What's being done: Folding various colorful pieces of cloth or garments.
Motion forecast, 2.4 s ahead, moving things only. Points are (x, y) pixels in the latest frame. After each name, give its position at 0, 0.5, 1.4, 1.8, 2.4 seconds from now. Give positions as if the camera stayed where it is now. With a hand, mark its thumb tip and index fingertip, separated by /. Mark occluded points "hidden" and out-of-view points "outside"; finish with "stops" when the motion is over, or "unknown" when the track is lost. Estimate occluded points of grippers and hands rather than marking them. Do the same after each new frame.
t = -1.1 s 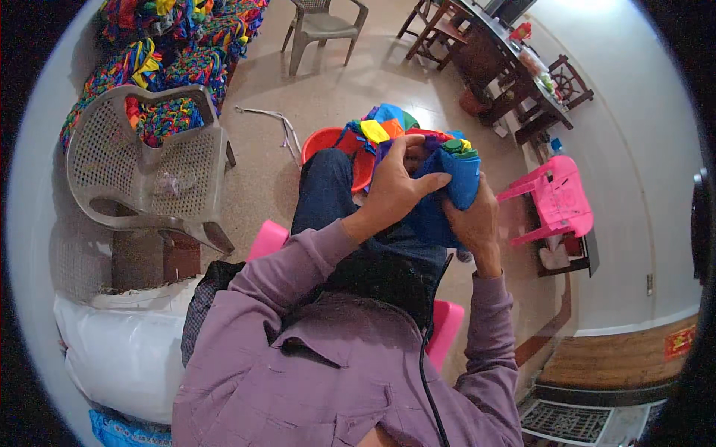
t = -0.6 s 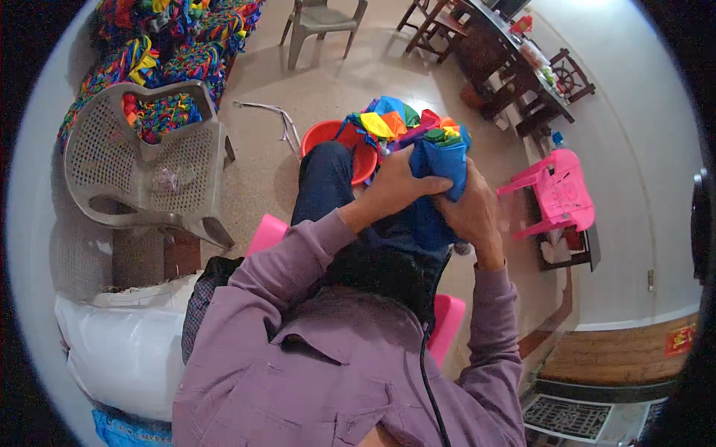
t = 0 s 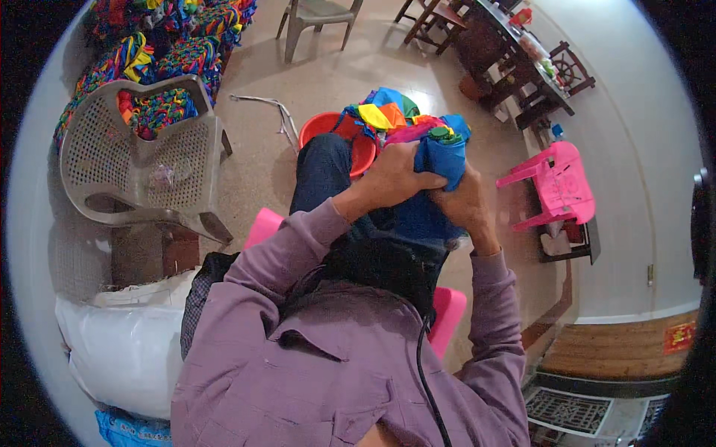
blue-wrapped bundle of multicolored cloth: (439, 179) (447, 176) (443, 188) (444, 195) (438, 187)
left hand: (446, 185)/(441, 158) (439, 168)/(445, 129) (425, 198)/(414, 174) (423, 208)/(417, 175) (411, 178)/(414, 167)
right hand: (428, 180)/(441, 151) (448, 181)/(448, 154) (448, 194)/(442, 160) (457, 202)/(451, 174) (450, 195)/(449, 169)

